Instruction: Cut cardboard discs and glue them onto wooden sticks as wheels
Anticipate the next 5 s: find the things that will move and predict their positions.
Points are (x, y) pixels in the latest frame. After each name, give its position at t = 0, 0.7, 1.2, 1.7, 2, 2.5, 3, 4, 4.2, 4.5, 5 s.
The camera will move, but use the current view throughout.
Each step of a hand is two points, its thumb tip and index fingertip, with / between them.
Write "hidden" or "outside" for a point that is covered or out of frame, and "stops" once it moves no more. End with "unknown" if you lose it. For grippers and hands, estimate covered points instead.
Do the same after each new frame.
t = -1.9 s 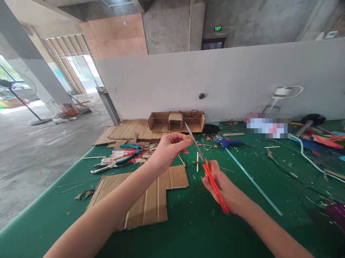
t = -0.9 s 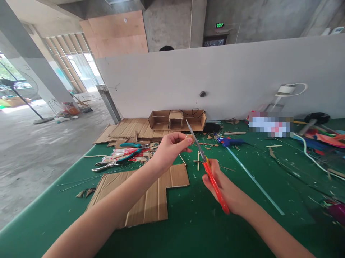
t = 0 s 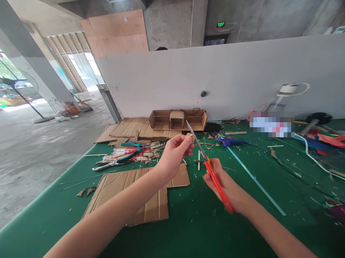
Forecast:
right hand: (202, 173)/(206, 171) (203, 174)/(211, 176) (205, 173)/(207, 174) (203, 175)/(209, 175) (204, 174)/(207, 175) (203, 176)/(206, 175) (203, 175)/(208, 177) (202, 178)/(211, 178) stops

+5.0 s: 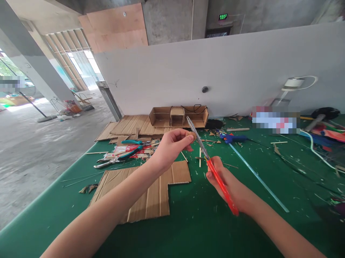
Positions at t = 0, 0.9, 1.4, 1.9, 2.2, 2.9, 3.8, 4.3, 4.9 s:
left hand: (194, 137)/(194, 140) (193, 134)/(191, 136) (193, 135)/(192, 137) (193, 134)/(191, 140) (193, 135)/(191, 141) (193, 134)/(191, 140) (192, 136)/(187, 137) (194, 138)/(191, 140) (194, 138)/(192, 141)

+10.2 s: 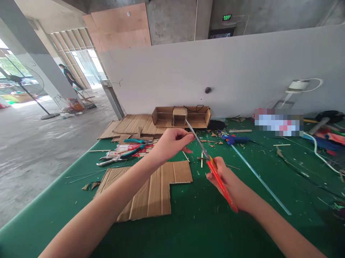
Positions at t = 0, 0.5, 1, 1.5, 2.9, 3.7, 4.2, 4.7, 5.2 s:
red and yellow scissors: (210, 163) (213, 162) (211, 164) (211, 164) (214, 162) (214, 161) (213, 161) (213, 163) (217, 156)
left hand: (196, 137)/(194, 143) (197, 135)/(191, 144) (196, 137)/(193, 145) (193, 138)/(192, 142) (192, 134)/(189, 135) (195, 135)/(194, 139) (196, 136)/(193, 139) (196, 137)/(194, 139) (191, 136)/(193, 130)
right hand: (203, 176)/(212, 172) (210, 172)/(211, 173) (204, 177)/(214, 175) (206, 179)/(214, 174) (209, 171)/(215, 171) (209, 170)/(215, 171) (208, 169)/(216, 172) (207, 174)/(217, 174) (211, 164)/(219, 165)

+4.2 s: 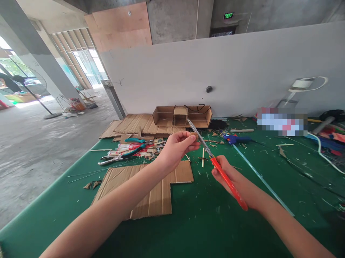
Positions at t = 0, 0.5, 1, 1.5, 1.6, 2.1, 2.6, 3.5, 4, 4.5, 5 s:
red and yellow scissors: (215, 161) (214, 162) (218, 156) (222, 154) (222, 153) (221, 158) (217, 158) (212, 162) stops
small cardboard disc: (195, 136) (193, 137) (190, 134) (197, 137) (197, 137) (191, 134) (188, 133) (192, 133) (193, 134) stops
left hand: (197, 136)/(195, 139) (197, 137)/(195, 139) (193, 135)/(194, 129) (198, 145)/(201, 131) (199, 144)/(201, 132) (197, 140)/(193, 133) (190, 131)/(186, 129) (195, 134)/(189, 135) (195, 134)/(192, 135) stops
right hand: (209, 169)/(217, 172) (208, 173)/(218, 174) (212, 163)/(220, 165) (216, 159)/(222, 164) (218, 159)/(223, 164) (217, 167)/(221, 169) (211, 168)/(218, 172) (208, 173)/(217, 173) (210, 172)/(219, 174) (210, 170)/(218, 174) (209, 175)/(218, 175)

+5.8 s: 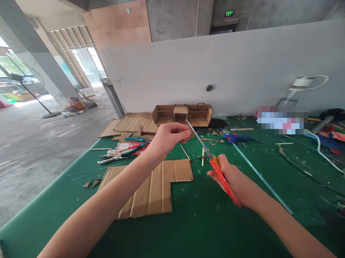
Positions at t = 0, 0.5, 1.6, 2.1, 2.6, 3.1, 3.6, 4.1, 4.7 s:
red and yellow scissors: (213, 162) (215, 161) (213, 161) (212, 162) (217, 156) (213, 160) (220, 153) (228, 152) (232, 154)
small cardboard disc: (190, 133) (191, 132) (194, 135) (192, 132) (187, 130) (187, 129) (184, 130) (194, 142) (190, 148)
left hand: (193, 133)/(193, 132) (192, 131)/(192, 129) (196, 133)/(194, 132) (194, 130)/(193, 130) (189, 128)/(188, 122) (189, 130)/(185, 128) (187, 133)/(188, 127) (198, 147)/(199, 141) (194, 152)/(195, 146)
right hand: (208, 174)/(219, 172) (208, 173)/(217, 171) (208, 171)/(216, 171) (207, 174)/(215, 172) (210, 165)/(217, 165) (210, 170)/(213, 163) (215, 161)/(223, 162) (230, 157)/(237, 161) (208, 162)/(204, 157)

